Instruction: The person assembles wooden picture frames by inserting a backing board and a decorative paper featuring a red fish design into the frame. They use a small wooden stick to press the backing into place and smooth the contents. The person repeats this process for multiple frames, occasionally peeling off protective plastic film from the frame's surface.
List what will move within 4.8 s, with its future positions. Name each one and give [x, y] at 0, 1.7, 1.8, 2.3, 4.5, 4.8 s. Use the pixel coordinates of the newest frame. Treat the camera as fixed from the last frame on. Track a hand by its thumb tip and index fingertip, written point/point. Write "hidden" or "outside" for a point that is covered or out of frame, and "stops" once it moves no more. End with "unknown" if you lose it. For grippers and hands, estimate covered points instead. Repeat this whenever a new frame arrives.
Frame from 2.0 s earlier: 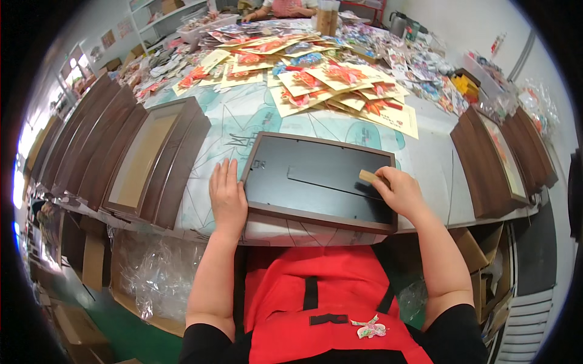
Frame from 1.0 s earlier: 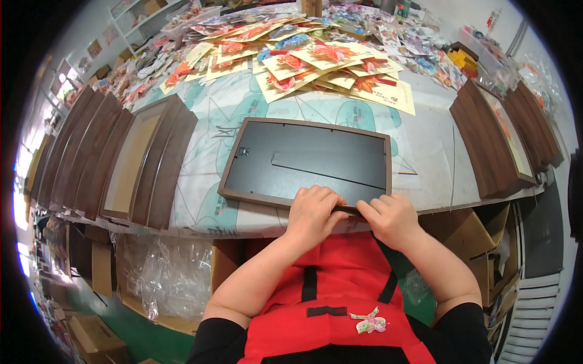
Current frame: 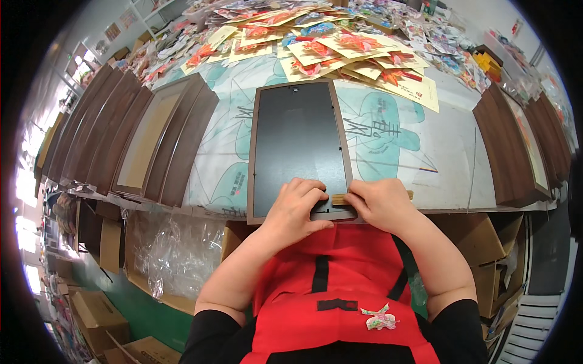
brown wooden picture frame: [299, 150] [320, 152] [324, 149] [325, 149] [335, 154] [374, 166]
black backing board: [299, 150] [320, 150] [324, 146] [331, 137] [365, 139] [384, 110]
small flat wooden stick: [344, 199] [438, 176] stops
left hand: [327, 225]/[325, 198] [280, 184]/[272, 171] [277, 176]/[267, 165] [276, 113]/[270, 115] [318, 177]/[305, 156] [315, 162]/[313, 147]
right hand: [349, 197]/[358, 196] [360, 156]/[370, 157] [365, 153]/[371, 153] [349, 114]/[359, 121] [361, 119]/[369, 113] [363, 106]/[367, 109]

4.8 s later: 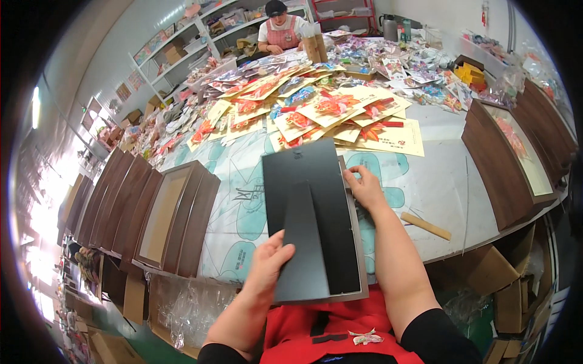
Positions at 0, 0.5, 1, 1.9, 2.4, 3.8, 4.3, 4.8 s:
brown wooden picture frame: [351, 237] [314, 233] [312, 234] [324, 237] [309, 236] stops
black backing board: [307, 218] [231, 195] [185, 268] stops
paper with red fish design: [296, 124] [296, 124] [298, 123] [231, 169] [269, 233] [283, 226] [265, 243] [241, 242]
left hand: [291, 245]/[294, 228] [210, 209]/[216, 204] [313, 131]/[315, 130] [132, 139]/[130, 126] [203, 249]/[169, 232] [216, 292]/[201, 275] [226, 278]/[230, 267] [219, 267]/[224, 259]
right hand: [343, 174]/[351, 173] [340, 178]/[349, 175] [342, 176]/[348, 177] [353, 166]/[347, 164] [310, 270]/[304, 243] [317, 266]/[316, 242] [313, 275]/[313, 249] [288, 292]/[273, 276]

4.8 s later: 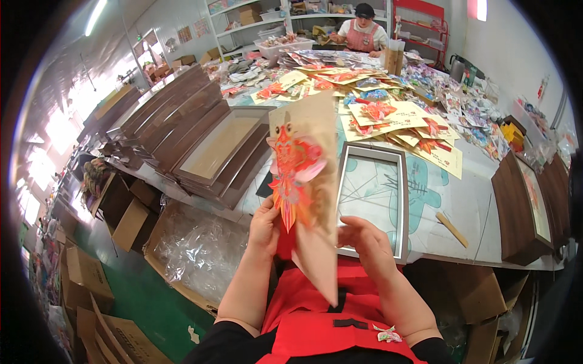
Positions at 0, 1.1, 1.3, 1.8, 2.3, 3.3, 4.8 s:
paper with red fish design: [305, 187] [270, 226] [284, 211] [396, 199] [397, 213] [380, 203] [372, 198]
left hand: [279, 201]/[286, 195] [217, 202]/[245, 189] [221, 204]/[243, 193] [269, 221]/[279, 217] [270, 231]/[277, 227] [276, 235]/[283, 230] [339, 244]/[344, 225]
right hand: [357, 231]/[341, 217] [316, 229]/[312, 224] [341, 237]/[337, 228] [443, 198]/[440, 186] [415, 203]/[408, 197] [411, 193]/[409, 188] [382, 200]/[390, 184]

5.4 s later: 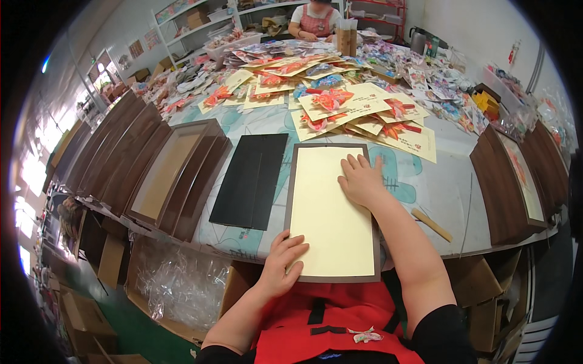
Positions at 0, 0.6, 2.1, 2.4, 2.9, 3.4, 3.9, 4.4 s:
black backing board: [250, 180] [250, 180] [210, 148] [248, 154] [343, 221] [334, 213] [340, 211] [342, 207]
paper with red fish design: [332, 211] [333, 213] [341, 224] [341, 224] [341, 224] hidden hidden hidden
left hand: [300, 263]/[307, 247] [300, 261]/[308, 247] [206, 234]/[184, 207] [224, 271]/[193, 230] [283, 258]/[279, 233] [307, 277]/[297, 242] [314, 272]/[309, 243] [326, 249]/[325, 223]
right hand: [342, 179]/[345, 162] [359, 246]/[352, 223] [351, 261]/[358, 232] [298, 275]/[311, 227] [385, 248]/[381, 228] [372, 234]/[373, 214] [375, 271]/[378, 241] [408, 233]/[411, 224]

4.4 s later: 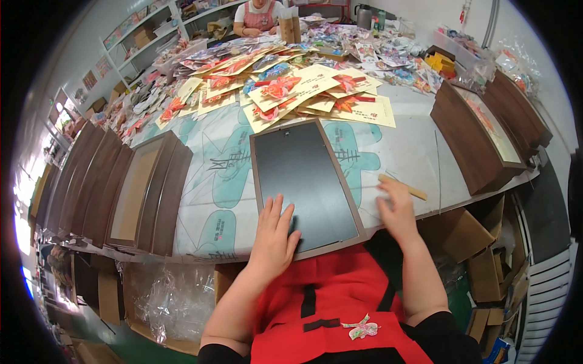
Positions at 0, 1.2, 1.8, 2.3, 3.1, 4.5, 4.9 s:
small flat wooden stick: [404, 187] [286, 126] [283, 130] [265, 145] [263, 156] [342, 158] [329, 145]
left hand: [298, 233]/[291, 207] [308, 204]/[298, 179] [308, 205]/[299, 180] [308, 202]/[297, 176] [310, 202]/[299, 178] [321, 262]/[318, 244] [330, 267]/[329, 248]
right hand: [378, 200]/[380, 190] [297, 131]/[292, 126] [293, 135]/[287, 131] [278, 150]/[270, 142] [283, 161]/[268, 155] [334, 149]/[328, 144] [335, 150]/[336, 150]

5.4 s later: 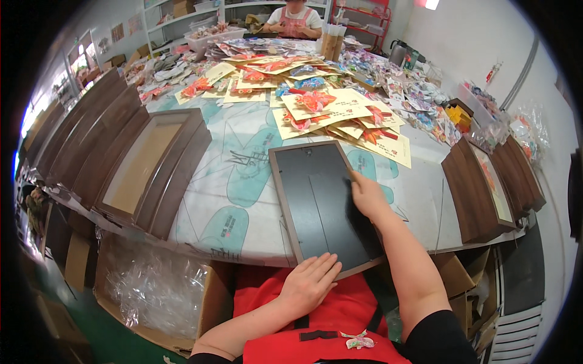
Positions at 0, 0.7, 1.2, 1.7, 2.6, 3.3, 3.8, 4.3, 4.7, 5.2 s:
brown wooden picture frame: [323, 209] [319, 209] [322, 207] [320, 207] [319, 204] [319, 208] [320, 209] [318, 213] [315, 219] [314, 219]
black backing board: [323, 209] [319, 209] [322, 207] [320, 207] [319, 204] [319, 208] [320, 209] [318, 213] [315, 219] [314, 219]
small flat wooden stick: [352, 173] [359, 207] [367, 242] [351, 260] [395, 211] stops
left hand: [332, 283]/[339, 265] [332, 283]/[338, 265] [327, 272]/[330, 246] [337, 273]/[342, 248] [276, 217]/[271, 199] [279, 223]/[272, 201] [279, 225]/[273, 203] [278, 234]/[270, 212] [271, 175]/[259, 159] [276, 168]/[269, 146]
right hand: [355, 185]/[353, 170] [365, 227]/[367, 208] [374, 245]/[376, 246] [357, 260]/[365, 261] [354, 211]/[356, 196] [353, 210]/[357, 194] [350, 259]/[364, 221] [353, 264]/[366, 225] [354, 274]/[365, 233] [353, 276]/[363, 236]

